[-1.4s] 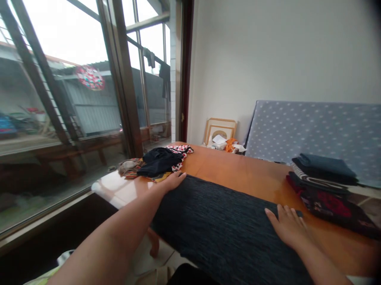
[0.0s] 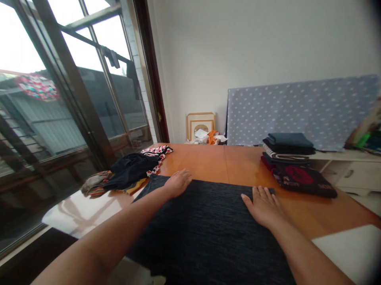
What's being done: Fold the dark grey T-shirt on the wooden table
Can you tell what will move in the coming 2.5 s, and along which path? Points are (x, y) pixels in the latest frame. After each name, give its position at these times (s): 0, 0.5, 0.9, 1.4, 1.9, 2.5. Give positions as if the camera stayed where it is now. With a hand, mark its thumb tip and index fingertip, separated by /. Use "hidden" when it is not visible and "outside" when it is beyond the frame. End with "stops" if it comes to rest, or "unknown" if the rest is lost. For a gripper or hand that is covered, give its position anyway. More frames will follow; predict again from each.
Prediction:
dark grey T-shirt: (202, 230) (201, 227) (199, 225) (198, 223) (201, 225) (205, 223)
left hand: (190, 180)/(191, 176) (210, 192)/(208, 180) (227, 198)/(222, 183) (243, 198)/(238, 183) (250, 204)/(243, 189) (182, 187)/(176, 177)

